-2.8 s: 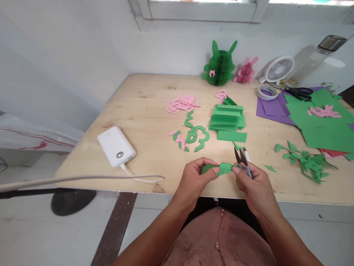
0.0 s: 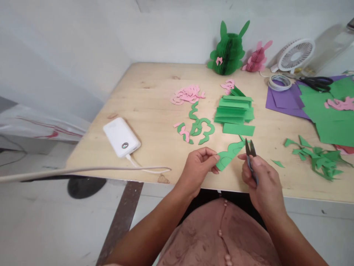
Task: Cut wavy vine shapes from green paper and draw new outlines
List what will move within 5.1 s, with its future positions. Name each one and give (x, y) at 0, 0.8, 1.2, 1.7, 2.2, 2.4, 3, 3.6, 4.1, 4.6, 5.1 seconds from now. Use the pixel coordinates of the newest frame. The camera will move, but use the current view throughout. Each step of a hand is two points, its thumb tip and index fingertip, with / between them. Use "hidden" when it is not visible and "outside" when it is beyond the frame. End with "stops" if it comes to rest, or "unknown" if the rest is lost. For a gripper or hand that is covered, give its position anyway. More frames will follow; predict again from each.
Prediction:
folded green paper piece with wavy edge: (228, 155) (224, 149) (226, 150) (228, 151) stops
thread snips with blue handle: (251, 157) (238, 168) stops
left hand: (223, 156)/(219, 160) (219, 149)/(213, 152) (220, 150)/(214, 151) (223, 152)/(217, 152) stops
right hand: (251, 157)/(240, 158) (242, 169)/(230, 175) (239, 167)/(229, 175) stops

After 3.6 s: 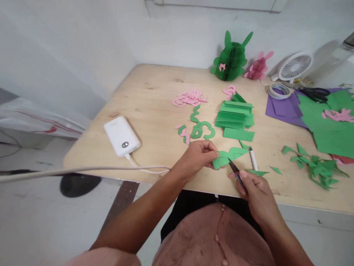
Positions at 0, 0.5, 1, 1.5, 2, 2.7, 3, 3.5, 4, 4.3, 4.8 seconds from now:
thread snips with blue handle: (236, 171) (236, 171) (236, 171) (237, 171) (236, 172) (235, 171) (235, 171) (234, 171) (235, 171) (236, 171) (248, 168)
left hand: (223, 156)/(217, 155) (222, 156)/(217, 156) (222, 156)/(218, 156) (221, 156)/(218, 156) (221, 157)/(218, 156) (221, 156)/(218, 156) (221, 156)/(217, 156) (219, 158)/(217, 157) (219, 153)/(214, 154) (220, 152)/(214, 155) (223, 160)/(217, 162)
right hand: (239, 170)/(229, 179) (238, 171)/(229, 180) (239, 171)/(230, 179) (239, 171)/(230, 179) (238, 171)/(230, 179) (237, 171)/(229, 179) (237, 172)/(229, 179) (236, 173)/(229, 180) (239, 172)/(229, 180) (239, 175)/(230, 181) (239, 174)/(234, 168)

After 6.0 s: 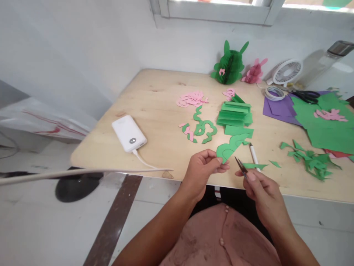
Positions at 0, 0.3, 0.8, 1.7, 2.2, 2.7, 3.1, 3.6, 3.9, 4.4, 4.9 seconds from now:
folded green paper piece with wavy edge: (230, 148) (231, 146) (232, 142) (234, 141) stops
thread snips with blue handle: (243, 169) (237, 167) (236, 164) (235, 161) stops
left hand: (226, 159)/(220, 161) (229, 156)/(223, 159) (229, 153)/(222, 156) (231, 150)/(223, 153) stops
right hand: (246, 173)/(236, 175) (240, 171)/(232, 176) (238, 166)/(231, 172) (237, 163)/(235, 175) stops

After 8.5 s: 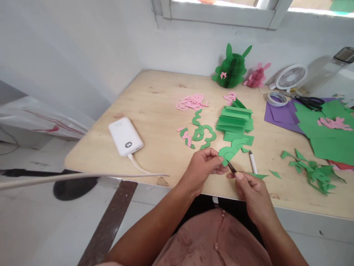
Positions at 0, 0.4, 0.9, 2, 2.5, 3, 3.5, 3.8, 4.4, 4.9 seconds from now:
folded green paper piece with wavy edge: (232, 149) (231, 152) (233, 160) (235, 154) (235, 157) (233, 152) (234, 154) (235, 154) (237, 156) (237, 158)
thread snips with blue handle: (233, 171) (244, 168) (244, 166) (248, 168) (250, 169) (247, 175) (242, 177) stops
left hand: (227, 158)/(220, 161) (228, 161)/(219, 163) (231, 167)/(224, 170) (234, 163)/(226, 166) (234, 167)/(227, 171) (231, 161)/(224, 165) (232, 161)/(225, 165) (233, 161)/(224, 165) (234, 162)/(225, 165) (236, 163)/(225, 167)
right hand: (235, 174)/(228, 179) (243, 171)/(234, 171) (232, 169)/(232, 172) (235, 172)/(235, 174) (236, 174)/(237, 178) (252, 177)/(241, 183) (246, 179)/(237, 187) (246, 178)/(237, 188) stops

